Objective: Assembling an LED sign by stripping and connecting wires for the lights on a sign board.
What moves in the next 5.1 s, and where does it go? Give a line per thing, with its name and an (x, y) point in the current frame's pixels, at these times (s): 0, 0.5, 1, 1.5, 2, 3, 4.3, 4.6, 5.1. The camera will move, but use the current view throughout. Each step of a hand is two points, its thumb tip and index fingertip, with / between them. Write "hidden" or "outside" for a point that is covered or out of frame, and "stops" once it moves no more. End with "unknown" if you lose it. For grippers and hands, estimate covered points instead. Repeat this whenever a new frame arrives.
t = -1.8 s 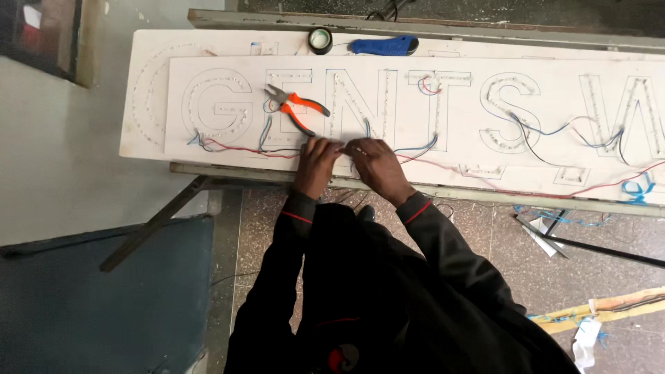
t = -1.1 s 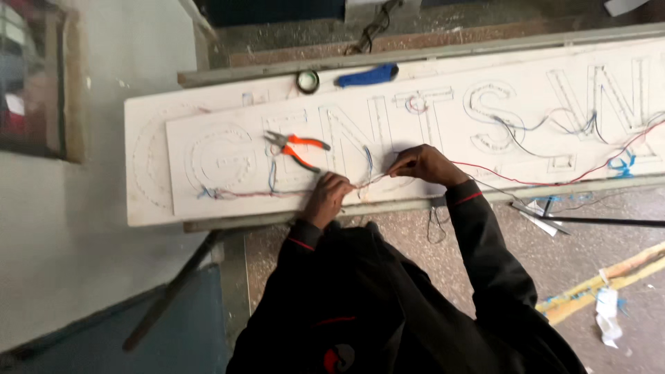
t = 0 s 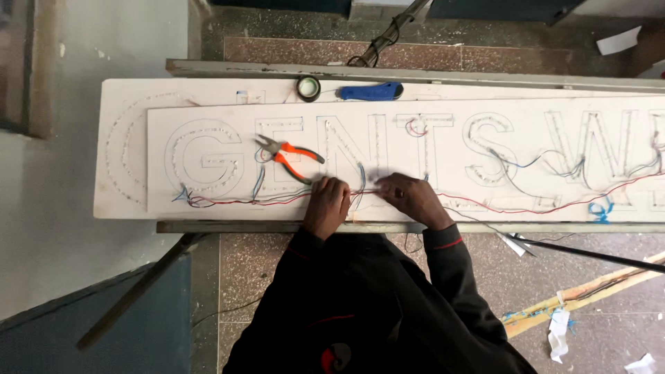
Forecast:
orange-handled pliers: (285, 154) (282, 148) (311, 140) (367, 211) (363, 194) (364, 180) (377, 196) (379, 205) (374, 215)
long red wire: (441, 194) (418, 200) (418, 196) (421, 205) (414, 204) (417, 197) (428, 212) (428, 215) (421, 183)
long black wire: (459, 213) (413, 199) (418, 200) (418, 193) (411, 189) (417, 179) (422, 189) (418, 199) (331, 206)
left hand: (350, 193)/(347, 193) (352, 193)/(346, 190) (350, 191)/(344, 195) (351, 179)/(350, 179) (352, 186)/(349, 188) (309, 158)/(328, 167) (317, 165)/(338, 164) (355, 213)/(353, 182) (351, 183)/(357, 179)
right hand: (381, 196)/(378, 185) (299, 178)/(305, 159) (317, 150)/(321, 155) (352, 219)/(353, 230) (349, 206)/(359, 217) (352, 187)/(364, 182) (371, 205)/(379, 205) (377, 218)/(376, 207) (375, 228)/(379, 225)

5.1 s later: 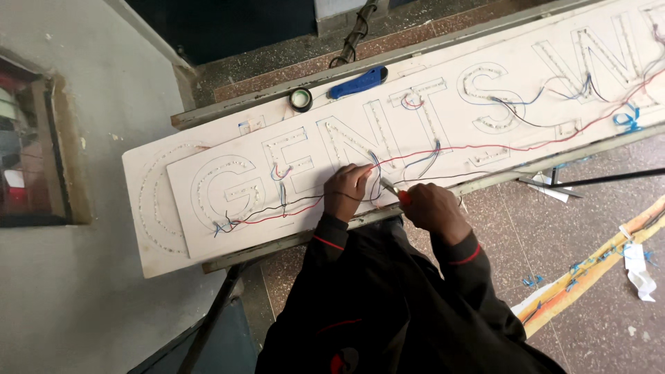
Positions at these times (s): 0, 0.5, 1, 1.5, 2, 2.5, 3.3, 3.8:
orange-handled pliers: (402, 196) (409, 222) (384, 179) (389, 177) (384, 163) (380, 160) (403, 204) (409, 134)
long red wire: (436, 150) (434, 139) (438, 150) (436, 142) (434, 135) (433, 125) (433, 141) (465, 134)
long black wire: (359, 199) (358, 200) (449, 188) (446, 192) (440, 163) (438, 163) (435, 174) (412, 205)
left hand: (371, 171)/(375, 166) (369, 169)/(371, 164) (376, 174)/(369, 182) (380, 187)/(386, 186) (327, 160)/(342, 150) (335, 160)/(347, 151) (340, 162)/(346, 156) (375, 185)/(350, 164)
right hand: (407, 206)/(409, 203) (411, 237)/(414, 244) (387, 192)/(395, 187) (386, 188)/(393, 177) (376, 164)/(389, 163) (372, 157)/(383, 159) (409, 216)/(416, 225) (415, 142)/(420, 130)

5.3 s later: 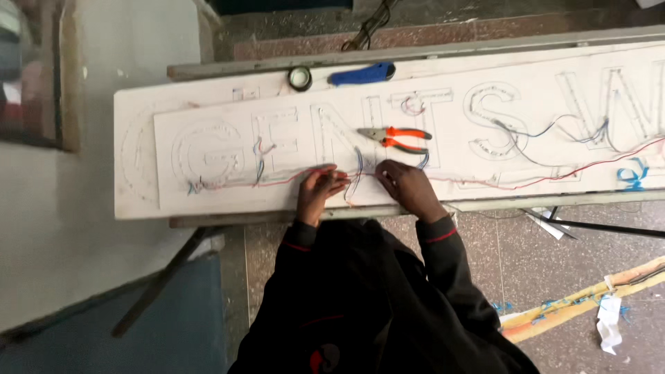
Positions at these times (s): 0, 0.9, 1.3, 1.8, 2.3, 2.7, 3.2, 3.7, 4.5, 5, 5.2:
long red wire: (436, 180) (445, 181) (439, 178) (437, 177) (449, 196) (438, 190) (431, 164) (438, 168) (434, 166) (434, 167) (434, 174)
long black wire: (452, 208) (448, 200) (440, 192) (444, 202) (452, 202) (448, 201) (432, 195) (440, 199) (431, 191) stops
left hand: (335, 173)/(335, 167) (353, 181)/(349, 181) (351, 187)/(347, 188) (347, 194)/(353, 183) (351, 194)/(353, 189) (345, 189)/(353, 177) (340, 171)/(344, 177) (350, 202)/(355, 177) (343, 192)/(356, 185) (349, 181)/(345, 160) (350, 176)/(346, 177)
right hand: (376, 177)/(377, 173) (372, 175)/(375, 172) (370, 181)/(367, 177) (367, 177)/(364, 170) (361, 190)/(359, 178) (358, 177)/(358, 175) (360, 201)/(362, 206) (363, 205)/(354, 194) (353, 195)/(346, 195) (354, 188)/(349, 189) (352, 195)/(348, 194)

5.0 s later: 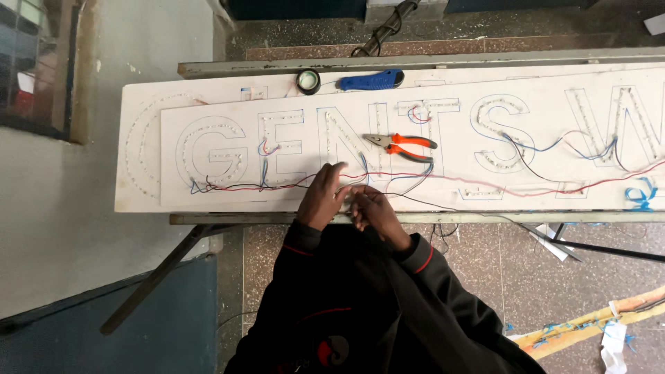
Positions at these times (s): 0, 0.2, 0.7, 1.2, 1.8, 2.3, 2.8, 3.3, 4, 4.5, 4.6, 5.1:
long red wire: (436, 177) (435, 184) (437, 191) (437, 186) (436, 177) (437, 193) (436, 184) (437, 190) (437, 188) (438, 185) (438, 184) (439, 194)
long black wire: (431, 204) (430, 205) (432, 202) (435, 193) (435, 186) (434, 200) (432, 200) (433, 200) (433, 198) (436, 194) stops
left hand: (349, 186)/(347, 165) (351, 181)/(347, 182) (350, 182)/(342, 174) (353, 190)/(355, 187) (339, 182)/(350, 175) (349, 201)/(354, 194) (358, 196)/(352, 191) (356, 192)/(353, 189) (356, 191)/(356, 189) stops
right hand: (355, 194)/(349, 195) (352, 201)/(348, 199) (359, 191)/(363, 201) (362, 186)/(356, 187) (351, 201)/(345, 192) (358, 208)/(355, 197) (357, 188)/(360, 186) (363, 186)/(362, 182) (359, 210)/(352, 183) (354, 192)/(353, 189) (352, 190)/(352, 186) (354, 181)/(356, 179)

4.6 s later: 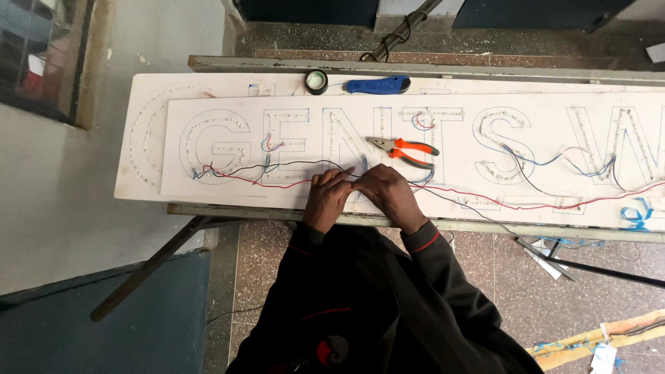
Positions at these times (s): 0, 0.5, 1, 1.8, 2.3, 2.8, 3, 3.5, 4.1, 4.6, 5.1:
long red wire: (439, 188) (439, 199) (438, 194) (437, 184) (436, 173) (439, 159) (438, 160) (437, 167) stops
long black wire: (436, 194) (436, 191) (437, 185) (436, 167) (436, 167) (436, 167) (436, 167) (436, 167) (436, 167) (436, 167) (432, 188)
short blue and white wire lead: (365, 165) (365, 163) (361, 186) (366, 166) (365, 161) (364, 159) (364, 158) (365, 159) (359, 182) (364, 160) (366, 161)
left hand: (354, 188)/(353, 188) (354, 187)/(354, 187) (355, 184)/(358, 180) (352, 181)/(351, 179) (347, 180)/(349, 153) (346, 179)/(354, 174) (345, 177)/(351, 174) (350, 175)/(350, 175) (352, 180)/(357, 179) (349, 178)/(348, 178) (350, 175)/(351, 175)
right hand: (353, 188)/(354, 184) (356, 180)/(357, 178) (360, 173)/(361, 171) (348, 189)/(349, 182) (354, 182)/(351, 183) (356, 173)/(355, 174) (355, 176)/(354, 178) (353, 178)/(356, 178) (356, 170)/(359, 170) (355, 172)/(361, 174) (354, 181)/(357, 179)

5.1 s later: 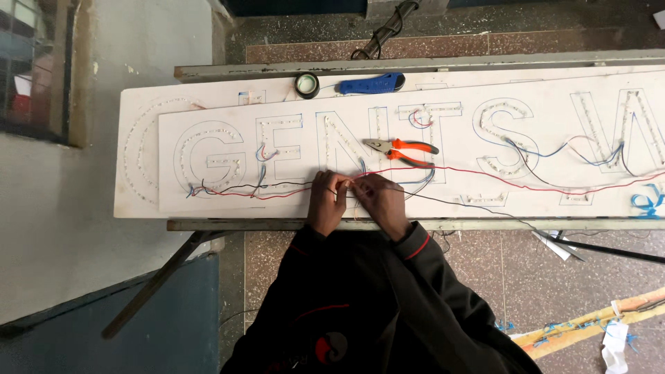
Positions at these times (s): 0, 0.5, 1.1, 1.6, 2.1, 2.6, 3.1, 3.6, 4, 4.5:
long black wire: (431, 198) (428, 209) (429, 221) (430, 234) (440, 238) stops
short blue and white wire lead: (363, 166) (362, 164) (359, 192) (363, 166) (362, 163) (356, 195) (361, 164) (362, 166) (355, 196) (358, 194)
right hand: (352, 187)/(355, 185) (352, 177)/(353, 176) (349, 164)/(354, 163) (344, 183)/(347, 181) (352, 183)/(352, 184) (351, 172)/(355, 172) (349, 187)/(350, 177) (346, 187)/(349, 190) (349, 175)/(351, 173) (355, 166)/(354, 166)

